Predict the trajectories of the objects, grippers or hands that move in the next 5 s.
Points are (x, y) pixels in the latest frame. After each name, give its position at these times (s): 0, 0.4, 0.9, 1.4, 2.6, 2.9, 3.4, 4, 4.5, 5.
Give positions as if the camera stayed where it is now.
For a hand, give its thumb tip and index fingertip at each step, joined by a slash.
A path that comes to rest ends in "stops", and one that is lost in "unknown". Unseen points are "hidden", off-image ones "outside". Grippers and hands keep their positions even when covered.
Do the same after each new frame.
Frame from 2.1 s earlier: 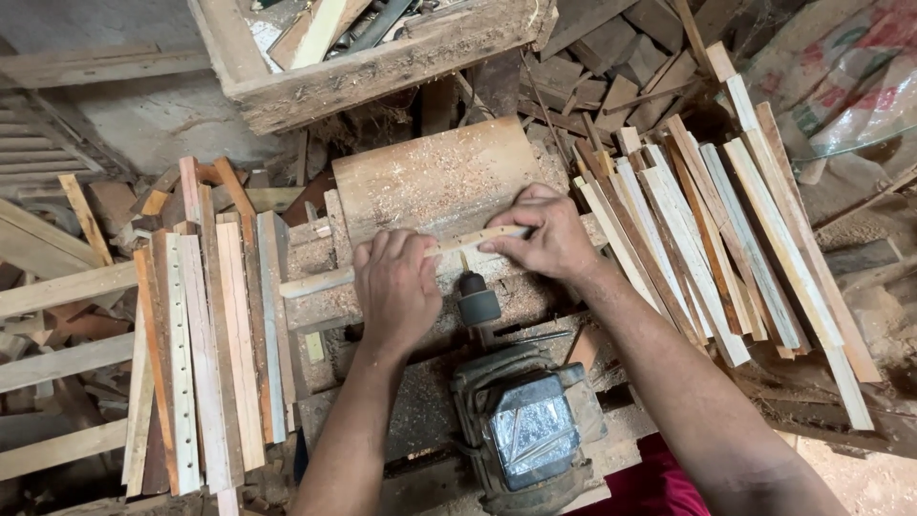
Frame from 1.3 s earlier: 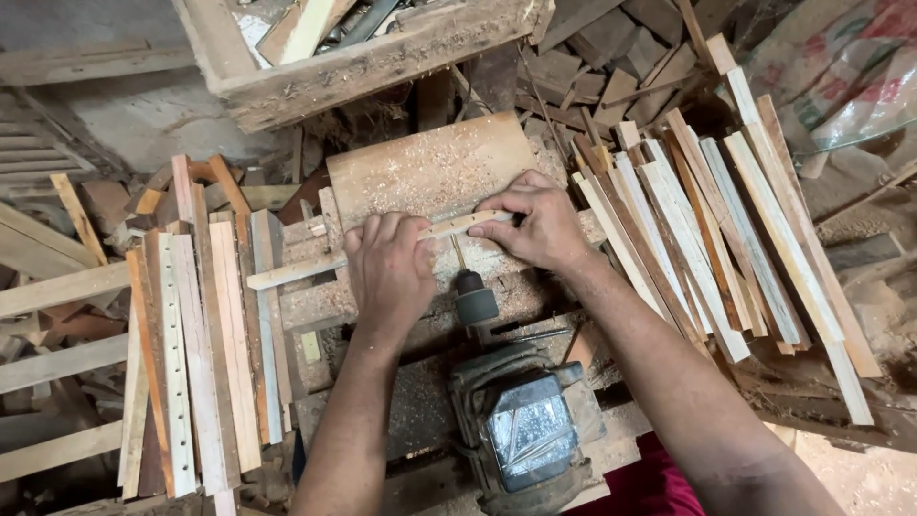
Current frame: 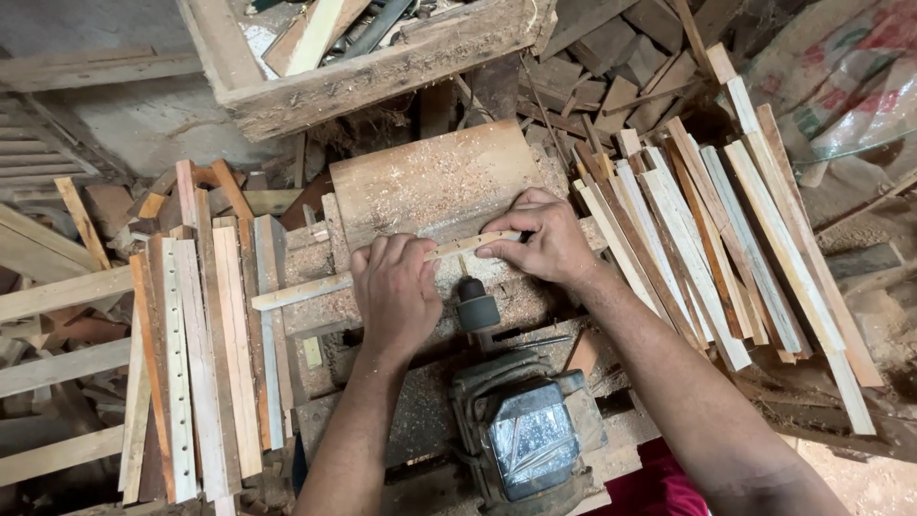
pale wooden strip with a row of holes: (387, 267) (369, 259) (370, 265) (370, 267) (341, 271) (339, 274) (341, 276) (347, 268) (193, 337) (163, 374)
left hand: (429, 258)/(435, 253) (424, 250)/(426, 237) (422, 246)/(429, 242) (428, 252)/(431, 246) (425, 248)/(430, 241) (422, 249)/(431, 242) (427, 256)/(431, 247) (342, 285)/(323, 263) (220, 411)/(201, 410) (200, 408)/(170, 408)
right hand: (482, 250)/(489, 234) (478, 238)/(481, 217) (478, 240)/(483, 223) (480, 243)/(485, 228) (469, 241)/(470, 226) (468, 243)/(471, 229) (470, 246)/(472, 235) (460, 196)/(459, 192) (191, 297)/(213, 301) (176, 349)/(196, 331)

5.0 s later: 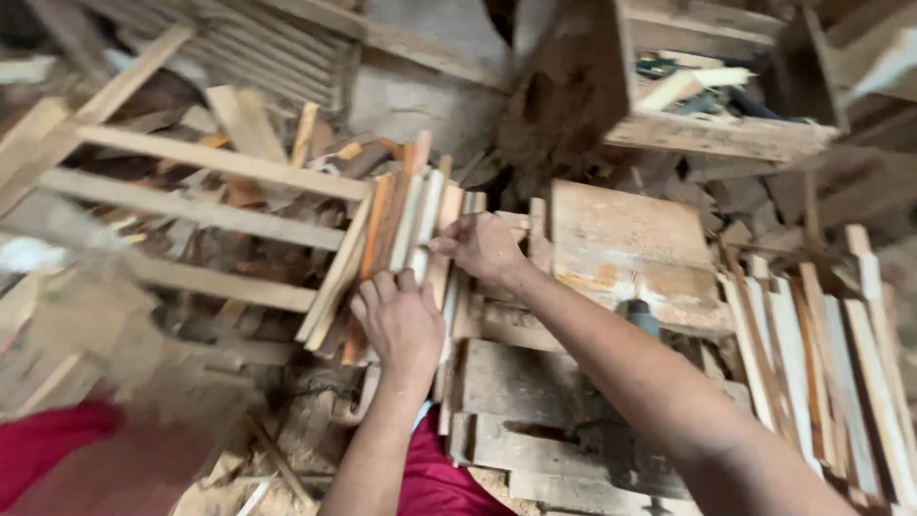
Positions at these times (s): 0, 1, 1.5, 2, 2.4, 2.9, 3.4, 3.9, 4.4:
pale wooden strip with a row of holes: (421, 255) (465, 266) stops
wide whitish wooden strip: (792, 370) (809, 375) (824, 374) (748, 291) (749, 289) (735, 271) (706, 268) (730, 261) (899, 169)
left hand: (429, 292)/(410, 281) (806, 363)/(803, 344) (805, 346)/(798, 327) (707, 238)/(704, 226) (682, 265)/(685, 228) (674, 264)/(676, 241) (630, 255)/(634, 241) (643, 253)/(647, 237) (640, 254)/(644, 235)
right hand: (431, 243)/(442, 239) (797, 387)/(807, 382) (842, 382)/(826, 384) (775, 332)/(772, 308) (739, 313)/(744, 277) (714, 287)/(731, 266) (731, 271)/(721, 298) (775, 265)/(750, 282) (855, 213)/(889, 184)

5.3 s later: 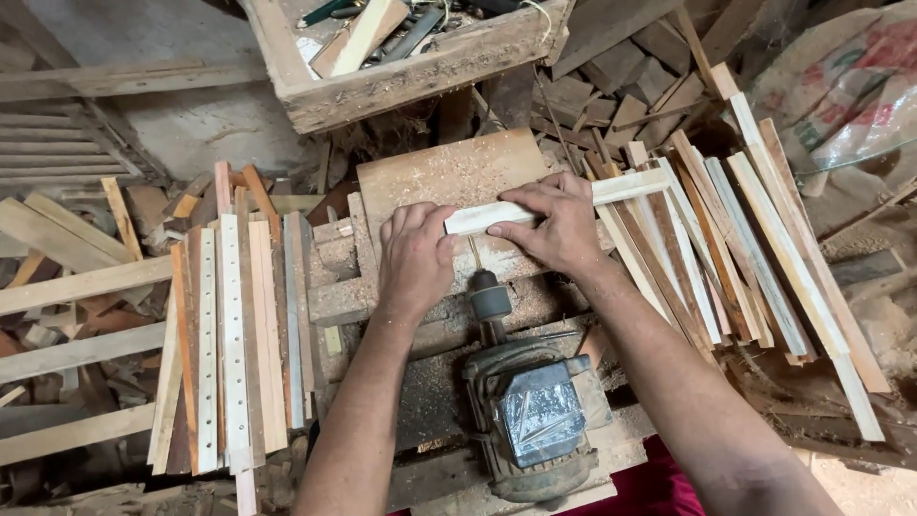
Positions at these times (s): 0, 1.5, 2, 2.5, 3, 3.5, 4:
wide whitish wooden strip: (552, 204) (560, 209) (544, 207) (541, 213) (541, 210) (523, 212) (520, 218)

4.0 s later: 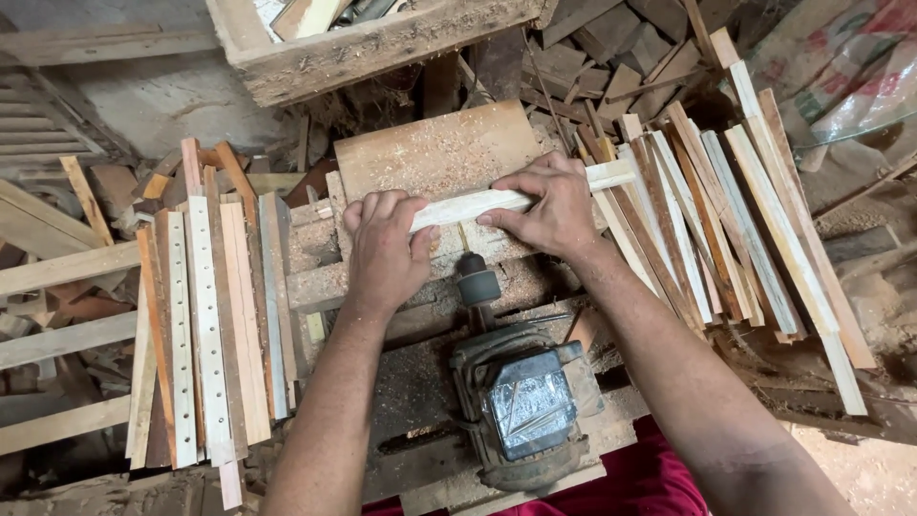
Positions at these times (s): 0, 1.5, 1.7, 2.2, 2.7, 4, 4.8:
wide whitish wooden strip: (509, 198) (493, 203) (489, 200) (473, 199) (471, 206) (458, 210) (433, 208)

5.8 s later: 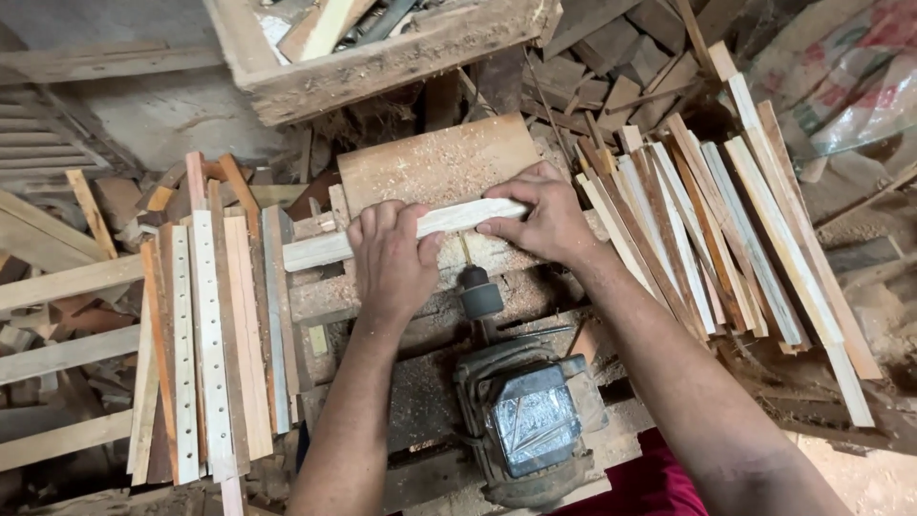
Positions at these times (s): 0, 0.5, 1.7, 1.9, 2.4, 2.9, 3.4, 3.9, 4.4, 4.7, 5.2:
wide whitish wooden strip: (415, 228) (413, 235) (392, 242) (390, 241) (368, 241) (370, 248) (352, 244) (347, 250) (348, 257) (353, 238) (351, 268)
left hand: (437, 236)/(425, 215) (436, 239)/(426, 222) (439, 239)/(430, 221) (439, 240)/(430, 221) (437, 235)/(429, 215) (438, 239)/(431, 221) (424, 236)/(420, 214) (433, 237)/(428, 218) (435, 245)/(431, 224) (414, 245)/(381, 211) (351, 311)/(310, 296)
right hand: (484, 230)/(489, 200) (486, 235)/(492, 208) (485, 233)/(491, 206) (486, 234)/(492, 206) (484, 228)/(484, 198) (485, 232)/(487, 205) (477, 225)/(474, 200) (476, 229)/(471, 205) (480, 234)/(476, 210) (477, 216)/(471, 193) (380, 247)/(393, 251)

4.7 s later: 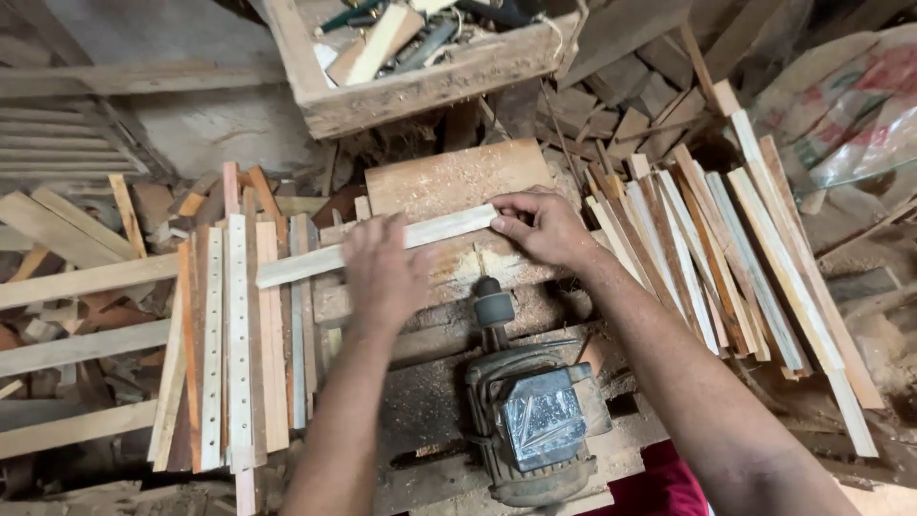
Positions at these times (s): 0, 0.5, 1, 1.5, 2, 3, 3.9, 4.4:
wide whitish wooden strip: (380, 245) (377, 273) (309, 293) (281, 317) (290, 317) stops
orange-brown wooden strip: (709, 261) (709, 261) (709, 261) (709, 261) (709, 261) (722, 261) (516, 213) (545, 218)
left hand: (437, 254)/(408, 221) (377, 311)/(339, 296) (323, 349)/(306, 335) (289, 363)/(265, 345) (530, 261)/(519, 229) (674, 283)/(654, 257) (435, 237)/(429, 225) (451, 251)/(455, 231)
right hand: (496, 230)/(492, 209) (407, 253)/(418, 258) (281, 326)/(313, 318) (281, 345)/(278, 331) (546, 240)/(542, 231) (736, 293)/(732, 294) (538, 229)/(535, 205) (505, 238)/(512, 216)

